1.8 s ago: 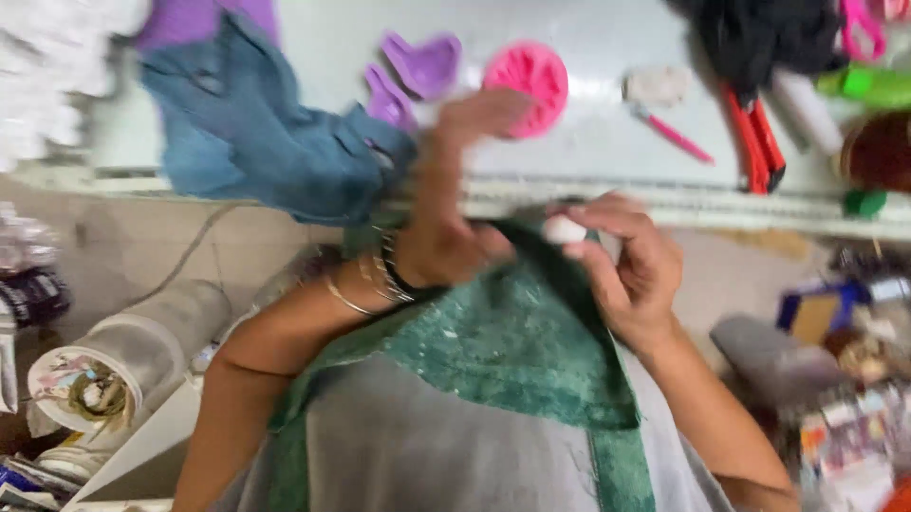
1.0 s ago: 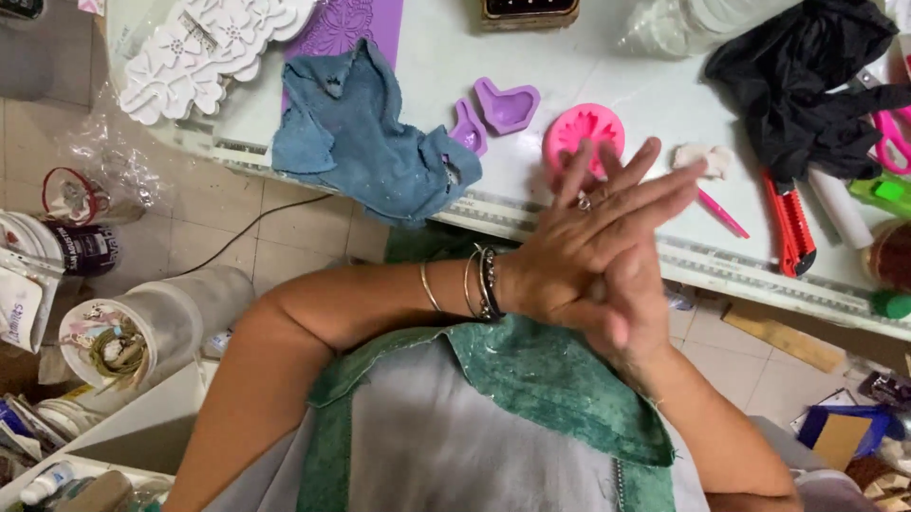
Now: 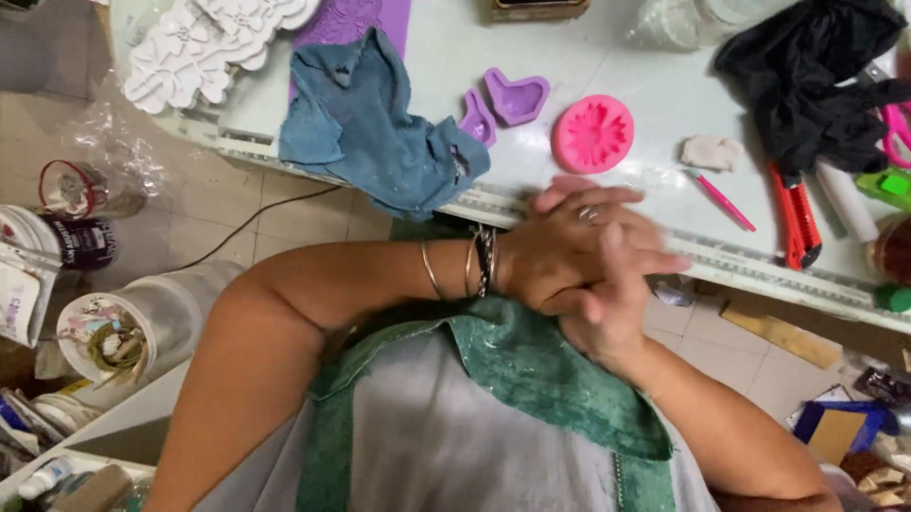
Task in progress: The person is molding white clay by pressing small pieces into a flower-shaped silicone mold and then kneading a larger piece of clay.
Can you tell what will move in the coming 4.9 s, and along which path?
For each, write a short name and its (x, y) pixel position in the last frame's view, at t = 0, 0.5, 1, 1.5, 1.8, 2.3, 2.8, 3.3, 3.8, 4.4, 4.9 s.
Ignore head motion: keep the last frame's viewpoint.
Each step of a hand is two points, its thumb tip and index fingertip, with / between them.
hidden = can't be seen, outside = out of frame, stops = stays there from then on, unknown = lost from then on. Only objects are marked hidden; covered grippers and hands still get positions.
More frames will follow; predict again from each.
white clay piece: hidden hidden (587, 237) (579, 218) (618, 237) (617, 245) (618, 231) (631, 215) (622, 226) (602, 239) (611, 227)
left hand: (596, 324)/(684, 266) (606, 264)/(653, 189) (566, 172)/(658, 168) (549, 149)/(618, 117) (605, 229)/(627, 218) (625, 258)/(621, 248) (617, 246)/(626, 220) (617, 243)/(639, 192) (618, 241)/(619, 215) (608, 253)/(616, 223) (608, 247)/(608, 205)
right hand: (620, 229)/(584, 201) (667, 216)/(610, 207) (785, 163)/(704, 103) (549, 245)/(593, 169) (578, 273)/(633, 192) (604, 273)/(627, 226) (593, 281)/(653, 201) (631, 239)/(660, 206) (639, 238)/(639, 227) (598, 261)/(627, 231) (610, 245)/(623, 223)

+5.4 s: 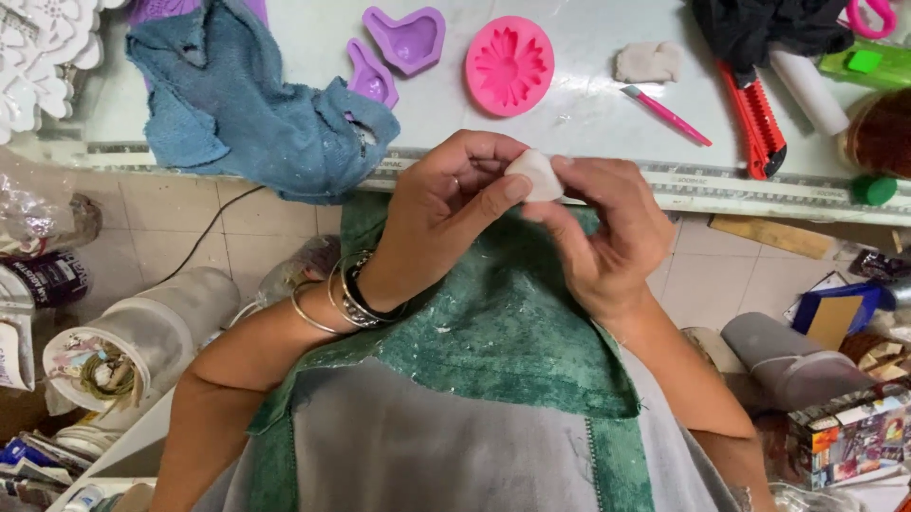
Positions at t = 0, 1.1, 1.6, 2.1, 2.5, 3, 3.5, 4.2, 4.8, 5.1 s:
white clay piece: (534, 176) (548, 191) (548, 191) (543, 191) (554, 178) (539, 186) (541, 178) (525, 181) (528, 184) (530, 176)
left hand: (524, 188)/(528, 157) (552, 186)/(562, 179) (550, 186)/(561, 185) (545, 189)/(558, 191) (532, 188)/(544, 151) (530, 186)/(530, 171) (506, 186)/(523, 165) (510, 196)/(515, 156) (505, 186)/(512, 174) (515, 195)/(522, 149)
right hand: (528, 208)/(573, 162) (527, 220)/(588, 173) (549, 213)/(573, 185) (545, 221)/(568, 199) (564, 193)/(558, 163) (555, 186)/(544, 180) (542, 192)/(554, 159) (541, 184)/(542, 152) (526, 195)/(532, 182) (533, 194)/(545, 172)

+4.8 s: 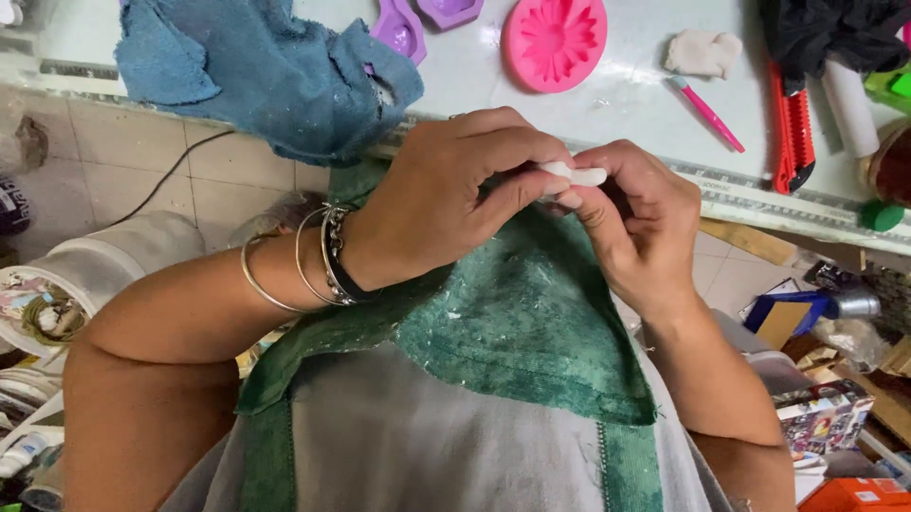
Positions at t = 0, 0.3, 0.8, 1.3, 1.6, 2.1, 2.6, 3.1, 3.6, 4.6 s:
white clay piece: (572, 174) (574, 165) (567, 176) (564, 174) (557, 175) (541, 150) (550, 154) (565, 146) (555, 133) (585, 86)
pink flower silicone mold: (555, 40) (555, 40) (555, 40) (555, 40) (555, 40) (555, 40) (555, 40) (555, 40) (555, 40) (538, 102)
left hand: (553, 175)/(560, 161) (565, 187)/(579, 135) (546, 172)/(555, 156) (548, 169)/(551, 149) (543, 160)/(539, 158) (543, 170)/(543, 114) (550, 163)/(545, 140) (558, 161)/(563, 134) (539, 118)/(550, 98) (566, 137)/(531, 21)
right hand: (564, 185)/(571, 170) (569, 183)/(583, 161) (551, 190)/(551, 176) (547, 195)/(552, 179) (559, 188)/(557, 159) (557, 168)/(561, 143) (583, 166)/(598, 148) (590, 155)/(602, 146) (575, 150)/(599, 130) (602, 86)/(622, 67)

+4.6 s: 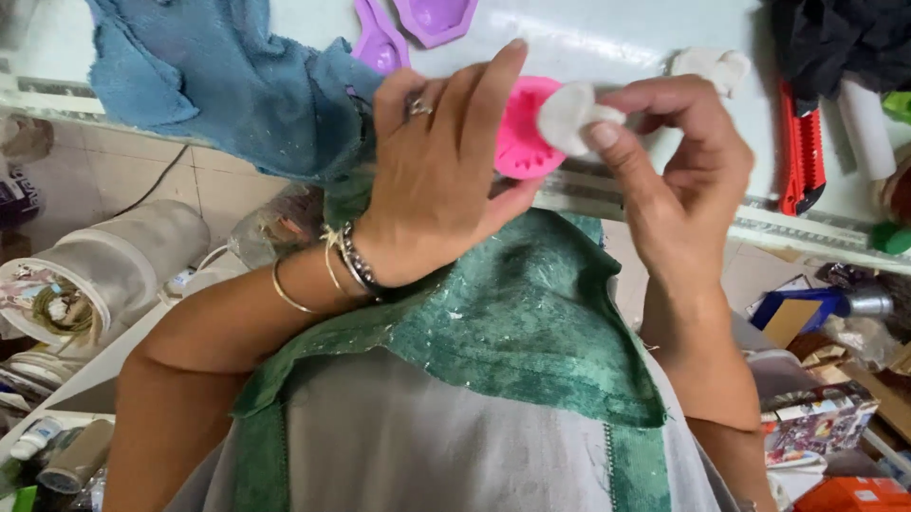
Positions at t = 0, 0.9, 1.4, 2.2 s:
white clay piece: (574, 118) (534, 136) stops
left hand: (557, 163)/(514, 53) (526, 182)/(530, 140) (515, 189)/(526, 140) (497, 193)/(521, 142)
right hand: (592, 120)/(614, 100) (548, 132)/(556, 114) (566, 142)/(548, 114) (559, 142)/(577, 101)

